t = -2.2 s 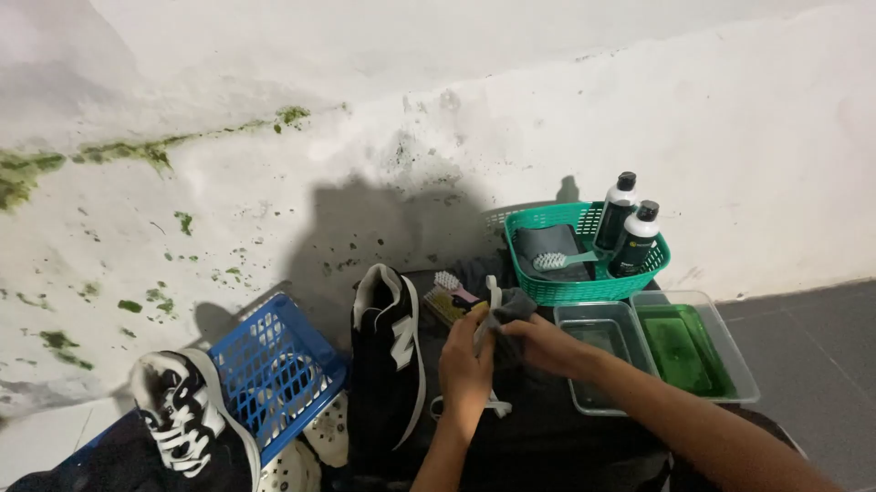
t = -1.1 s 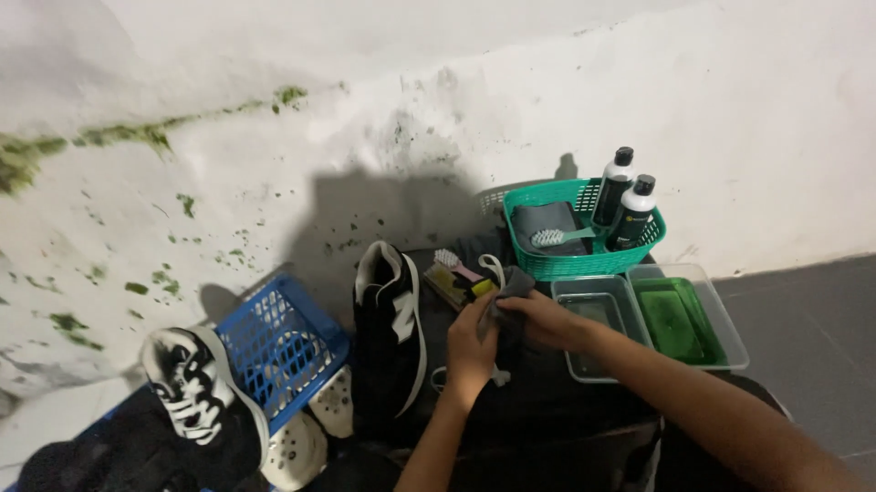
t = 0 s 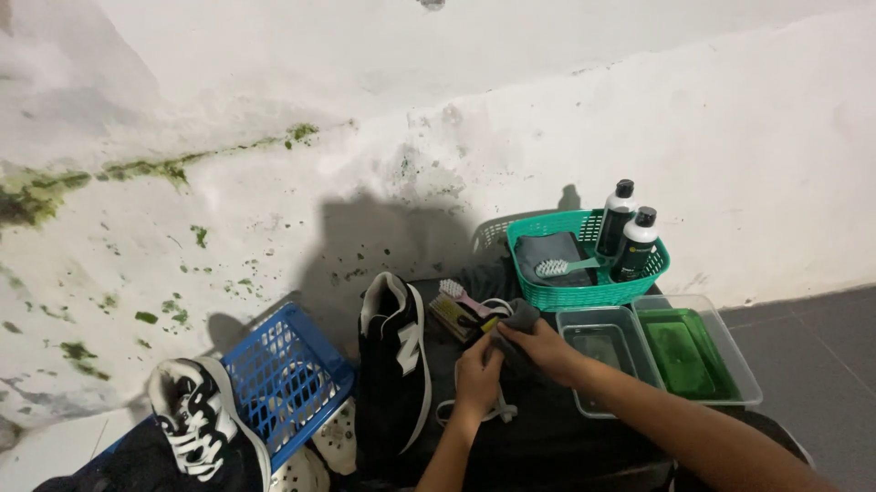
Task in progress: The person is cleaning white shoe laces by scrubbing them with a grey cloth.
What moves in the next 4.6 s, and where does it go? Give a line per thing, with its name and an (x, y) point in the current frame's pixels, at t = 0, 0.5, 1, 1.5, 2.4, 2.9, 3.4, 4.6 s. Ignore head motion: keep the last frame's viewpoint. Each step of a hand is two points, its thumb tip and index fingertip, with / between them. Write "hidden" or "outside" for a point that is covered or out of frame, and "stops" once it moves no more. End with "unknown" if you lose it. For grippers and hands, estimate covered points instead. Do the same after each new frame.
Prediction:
grey cloth: (519, 325) (522, 321) (525, 312) (542, 285) (533, 301) (512, 330) (508, 338) (507, 344)
white shoelace: (490, 355) (496, 354) (500, 352) (517, 347) (476, 357) (491, 364) stops
left hand: (499, 351)/(500, 329) (503, 347)/(508, 340) (509, 348)/(512, 337) (515, 361)/(522, 355) (475, 314)/(481, 319) (478, 321)/(483, 325) (491, 322)/(494, 326) (493, 315)/(492, 319)
right hand: (505, 329)/(499, 330) (508, 322)/(505, 324) (512, 314)/(509, 316) (529, 290)/(527, 288) (514, 313)/(517, 303) (496, 352)/(502, 335) (495, 355)/(490, 340) (493, 358)/(493, 367)

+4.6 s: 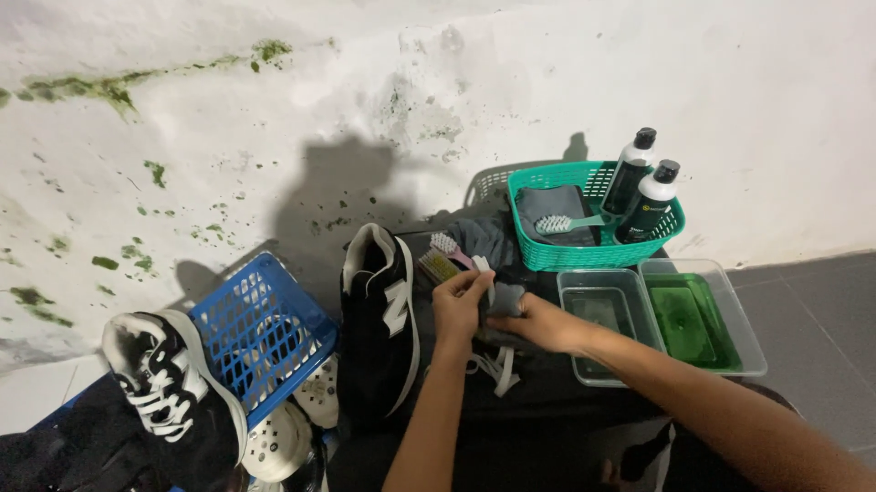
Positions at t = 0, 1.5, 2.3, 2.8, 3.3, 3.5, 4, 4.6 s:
grey cloth: (504, 305) (510, 316) (514, 321) (514, 316) (510, 335) (511, 324) (511, 313) (518, 303)
white shoelace: (489, 321) (482, 290) (476, 293) (484, 278) (472, 295) (473, 290) (478, 277) (485, 270)
left hand: (489, 273)/(487, 277) (466, 266)/(480, 299) (455, 262)/(475, 264) (498, 282)/(508, 285) (463, 269)/(477, 276) (450, 265)/(474, 264) (499, 284)/(510, 286) (495, 273)/(506, 286)
right hand: (488, 319)/(486, 328) (497, 325)/(501, 334) (496, 331)/(507, 339) (493, 323)/(506, 332) (490, 348)/(513, 355) (496, 337)/(501, 345) (502, 325)/(494, 326) (501, 307)/(511, 320)

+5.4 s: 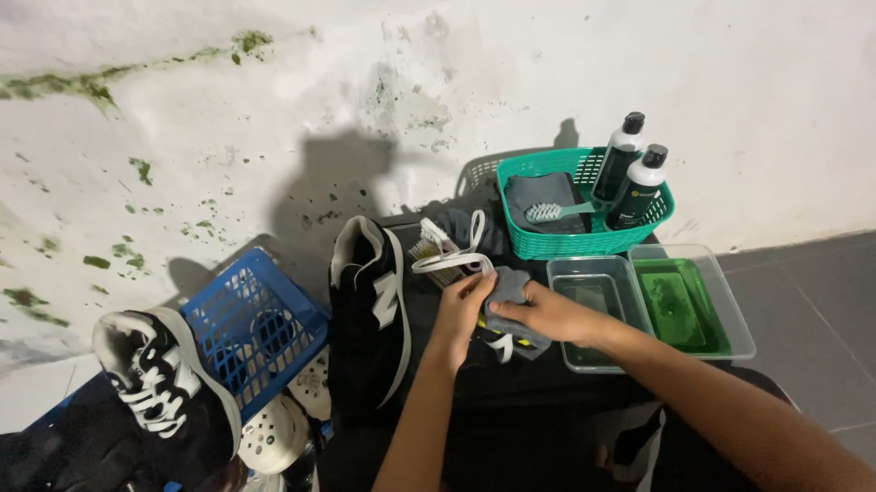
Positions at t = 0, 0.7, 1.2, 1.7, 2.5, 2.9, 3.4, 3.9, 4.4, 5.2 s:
left hand: (495, 276)/(501, 278) (485, 271)/(491, 275) (489, 262)/(496, 264) (484, 261)/(490, 268) (481, 264)/(493, 267) (478, 262)/(491, 264) (479, 267)/(487, 283) (483, 261)/(479, 291) (479, 270)/(488, 283) (473, 260)/(491, 264)
right hand: (484, 304)/(495, 316) (480, 311)/(491, 319) (481, 300)/(495, 312) (479, 304)/(485, 316) (481, 303)/(482, 316) (483, 303)/(480, 316) (484, 302)/(493, 312) (484, 306)/(487, 317) (483, 299)/(481, 306) (480, 315)/(479, 296)

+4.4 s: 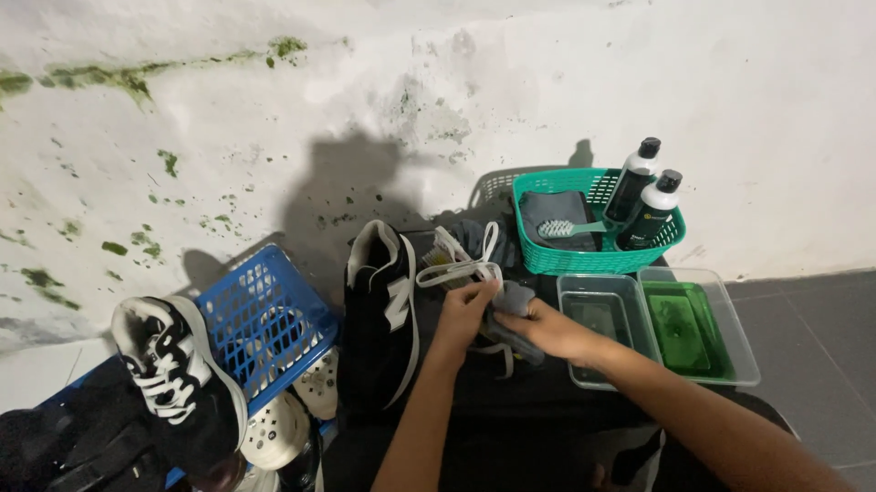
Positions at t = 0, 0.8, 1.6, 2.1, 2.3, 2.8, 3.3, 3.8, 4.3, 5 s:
grey cloth: (513, 312) (506, 314) (502, 321) (504, 319) (506, 316) (498, 325) (511, 313) (505, 327) stops
left hand: (491, 284)/(499, 297) (487, 273)/(504, 279) (485, 277)/(492, 282) (471, 264)/(486, 269) (493, 279)/(498, 283) (472, 269)/(483, 270) (490, 289)/(495, 303) (487, 280)/(501, 283) (475, 274)/(490, 277) (475, 273)/(493, 279)
right hand: (495, 312)/(491, 319) (491, 328)/(489, 309) (490, 333)/(491, 313) (484, 329)/(488, 311) (485, 327)/(488, 309) (482, 339)/(484, 322) (496, 322)/(491, 322) (480, 327)/(493, 351) (477, 337)/(493, 360) (488, 341)/(483, 322)

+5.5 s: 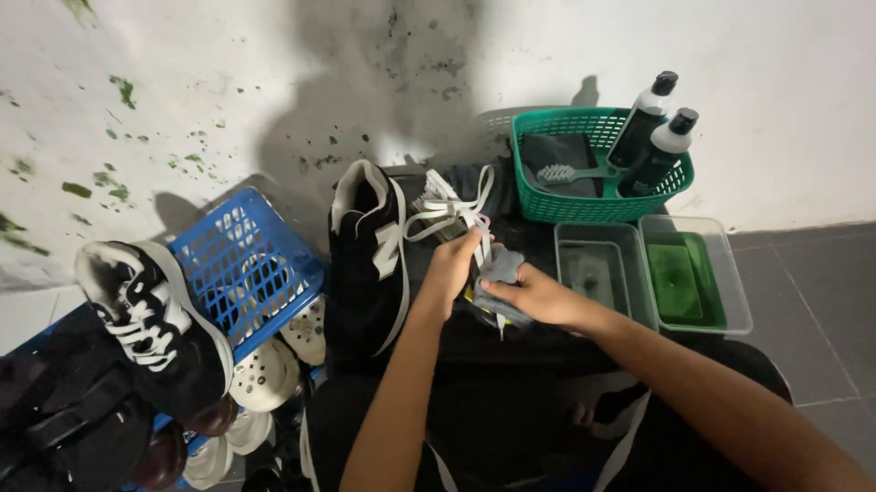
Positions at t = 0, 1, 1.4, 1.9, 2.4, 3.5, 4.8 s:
grey cloth: (501, 280) (508, 270) (509, 272) (516, 269) (522, 247) stops
left hand: (487, 229)/(493, 237) (465, 247)/(480, 261) (496, 274)/(498, 295) (505, 286)/(502, 306) (500, 277)/(493, 276) (508, 293)/(509, 301) (501, 262)/(501, 267)
right hand: (487, 289)/(482, 273) (491, 261)/(506, 260) (486, 264)/(494, 274) (496, 260)/(496, 265) (499, 237)/(502, 246) (509, 229)/(513, 235) (504, 236)/(505, 242)

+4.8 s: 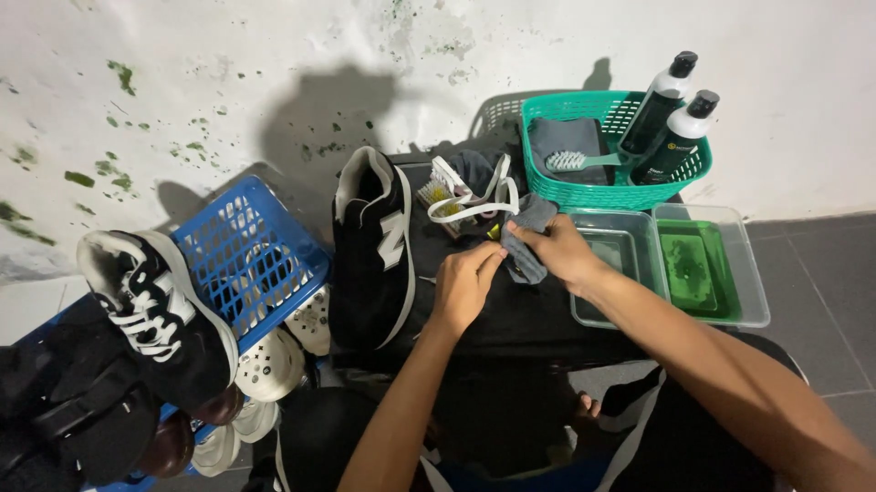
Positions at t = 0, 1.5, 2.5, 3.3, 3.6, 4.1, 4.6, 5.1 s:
grey cloth: (528, 235) (520, 236) (530, 235) (552, 212) (535, 223) (528, 234) (549, 209) (531, 225)
white shoelace: (483, 206) (493, 196) (501, 194) (516, 198) (503, 198) (499, 202) (513, 200) (496, 202)
left hand: (506, 253)/(506, 259) (497, 247)/(495, 229) (512, 247)/(502, 260) (518, 265)/(508, 265) (517, 249)/(499, 236) (504, 251)/(502, 248) (500, 261)/(502, 257) (501, 248)/(497, 227)
right hand: (509, 226)/(510, 233) (500, 235)/(500, 237) (504, 230)/(506, 224) (528, 203)/(531, 204) (514, 215)/(517, 218) (507, 226)/(510, 223) (532, 198)/(533, 198) (508, 217)/(512, 216)

